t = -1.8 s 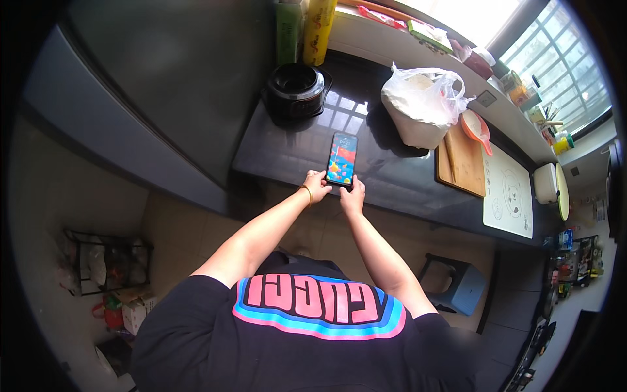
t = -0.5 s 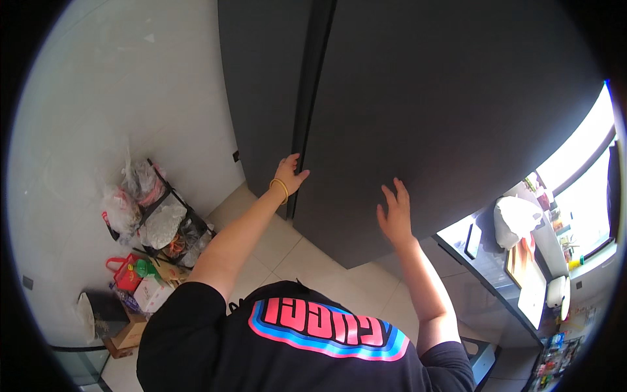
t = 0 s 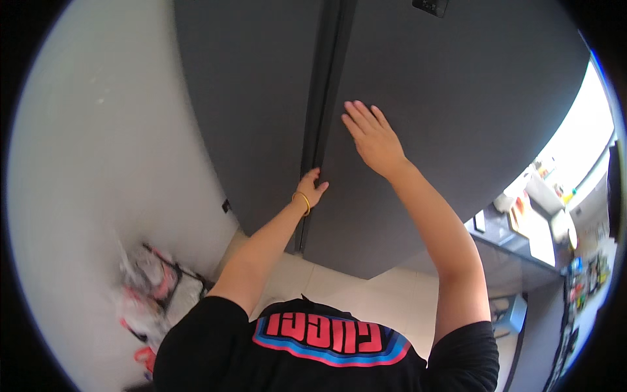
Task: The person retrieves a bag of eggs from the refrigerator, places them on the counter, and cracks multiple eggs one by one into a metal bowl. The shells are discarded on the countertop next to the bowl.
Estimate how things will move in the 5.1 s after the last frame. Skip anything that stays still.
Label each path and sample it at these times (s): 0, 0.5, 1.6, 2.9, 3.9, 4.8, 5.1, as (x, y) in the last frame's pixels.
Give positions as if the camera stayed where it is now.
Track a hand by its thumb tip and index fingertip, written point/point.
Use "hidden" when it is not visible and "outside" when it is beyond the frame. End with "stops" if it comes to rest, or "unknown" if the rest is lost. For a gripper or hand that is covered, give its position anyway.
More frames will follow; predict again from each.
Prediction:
dark grey right refrigerator door: (431, 122) (436, 140) (427, 159) (481, 244) (479, 253) (449, 311) (449, 311)
left hand: (325, 181)/(314, 163) (333, 174)/(334, 167) (322, 200)/(315, 197) (380, 345)/(402, 324) (289, 251)/(288, 233) (317, 199)/(319, 185) (331, 208)/(331, 198)
right hand: (358, 135)/(347, 116) (352, 104)/(346, 87) (328, 136)/(329, 129) (460, 325)/(485, 325) (501, 334)/(507, 331) (359, 208)/(361, 206) (356, 205)/(360, 201)

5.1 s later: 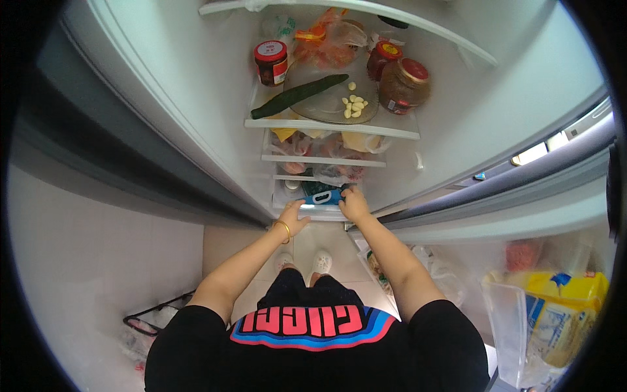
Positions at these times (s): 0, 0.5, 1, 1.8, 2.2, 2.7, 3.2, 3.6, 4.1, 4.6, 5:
clear plastic bag of eggs: (338, 169) (339, 166) (334, 160) (339, 161) (340, 164) (339, 158) (345, 157) (341, 162) (328, 219) (375, 321) outside
left hand: (308, 219)/(302, 202) (320, 189)/(307, 182) (316, 170)/(317, 170) (324, 165)/(324, 163) (330, 178)/(329, 178) (338, 187)/(341, 186) (328, 180)/(329, 180) (310, 169)/(315, 175) (304, 206)/(326, 209) (363, 313)/(378, 299) outside
right hand: (340, 202)/(343, 195) (345, 169)/(353, 154) (340, 152)/(342, 148) (339, 176)/(355, 160) (348, 168)/(352, 165) (330, 152)/(331, 146) (346, 154)/(354, 145) (347, 166)/(352, 155) (336, 234)/(335, 228) (401, 352)/(400, 341) outside

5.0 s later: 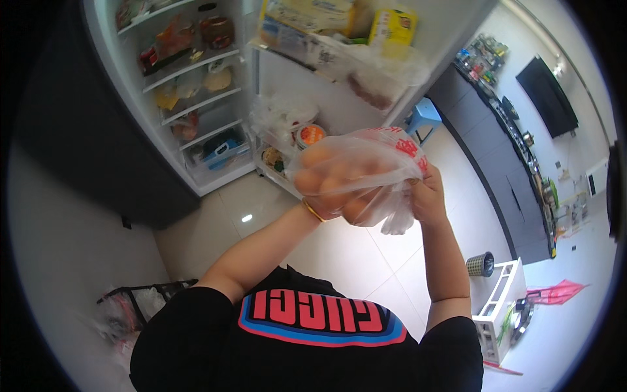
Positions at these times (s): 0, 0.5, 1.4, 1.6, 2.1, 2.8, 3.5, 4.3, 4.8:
dark grey right refrigerator door: (338, 83) (338, 83) (323, 87) (285, 84) (214, 67) (206, 45) (215, 47) (152, 93) (152, 93)
clear plastic bag of eggs: (358, 176) (436, 163) (452, 122) (434, 123) (354, 108) (231, 108) (223, 97) (329, 106) (457, 136)
left hand: (374, 191)/(381, 158) (445, 172)/(456, 152) (405, 147)/(414, 135) (353, 171)/(359, 158) (215, 135)/(183, 134) (132, 93)/(119, 93) (132, 72)/(123, 75) (329, 128)/(336, 106) (459, 143)/(457, 135)
right hand: (402, 173)/(394, 162) (478, 162)/(474, 151) (477, 112)/(474, 101) (463, 107)/(460, 97) (378, 74)/(370, 66) (254, 81)/(241, 78) (250, 77)/(237, 74) (366, 90)/(363, 84) (478, 134)/(475, 124)

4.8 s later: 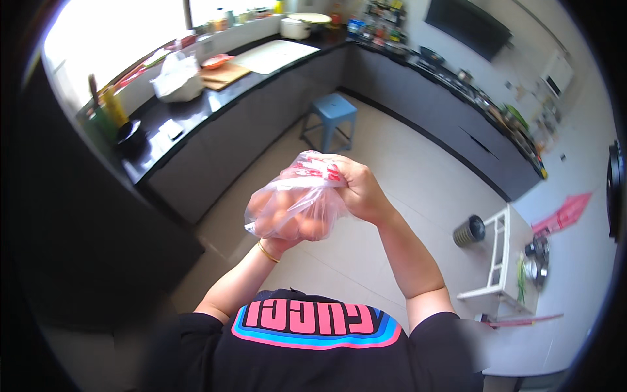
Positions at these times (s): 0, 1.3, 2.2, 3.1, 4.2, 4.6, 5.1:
clear plastic bag of eggs: (296, 199) (504, 150) (508, 112) (500, 100) (490, 108) stops
left hand: (306, 206)/(314, 181) (502, 145)/(506, 152) (505, 106)/(509, 113) (494, 92)/(495, 97) (482, 101)/(482, 106) stops
right hand: (328, 181)/(316, 167) (518, 151)/(518, 145) (517, 113)/(516, 110) (507, 99)/(507, 97) (496, 106)/(496, 103) (494, 109)/(493, 107) (493, 110)/(494, 108)

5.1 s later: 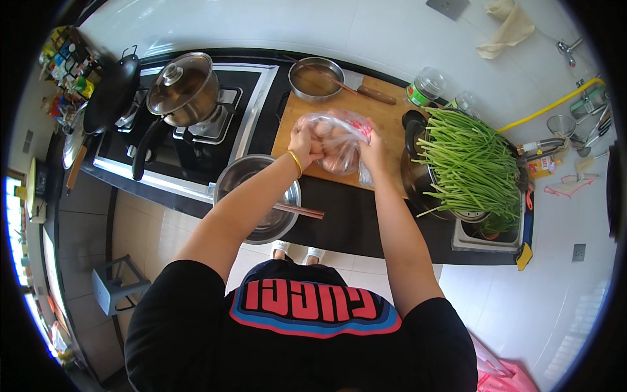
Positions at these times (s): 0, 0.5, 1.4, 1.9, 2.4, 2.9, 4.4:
left hand: (307, 122)/(305, 124) (305, 141)/(309, 133) (261, 168)/(257, 154) (319, 117)/(312, 103) (340, 144)/(354, 140) (315, 130)/(312, 113) (302, 149)/(311, 113)
right hand: (358, 138)/(364, 124) (360, 159)/(382, 141) (368, 141)/(367, 136) (378, 142)/(390, 127) (347, 148)/(344, 143) (352, 147)/(361, 113) (340, 168)/(340, 135)

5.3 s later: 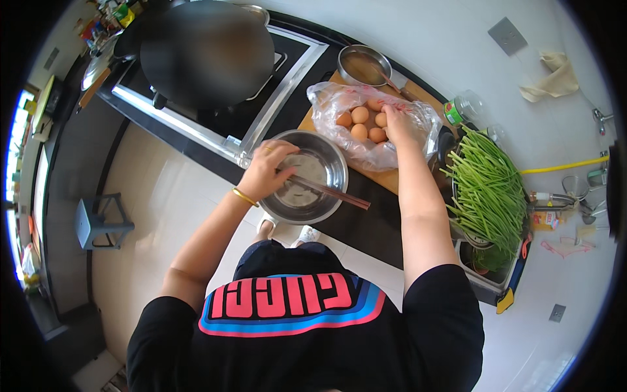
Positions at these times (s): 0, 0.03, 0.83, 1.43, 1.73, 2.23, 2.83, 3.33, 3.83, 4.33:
pair of brown chopsticks: (319, 187) (319, 188) (323, 179) (329, 164) (303, 143) stops
brown egg: (382, 120) (382, 119) (399, 181) (399, 177) (397, 175) (358, 196) (338, 181) (309, 171) stops
left hand: (291, 170)/(295, 149) (295, 177)/(300, 157) (305, 183)/(311, 175) (308, 171)/(316, 160) (289, 147)/(299, 135) (286, 171)/(291, 162) (305, 186)/(318, 157) (302, 184)/(311, 161) (303, 185)/(311, 161) (293, 175)/(311, 161)
right hand: (386, 124)/(385, 111) (385, 126)/(386, 111) (392, 181)/(405, 175) (392, 179)/(408, 169) (389, 178)/(406, 167) (351, 200)/(365, 185) (344, 181)/(342, 169) (308, 184)/(316, 163) (309, 187)/(317, 162) (319, 189)/(318, 161)

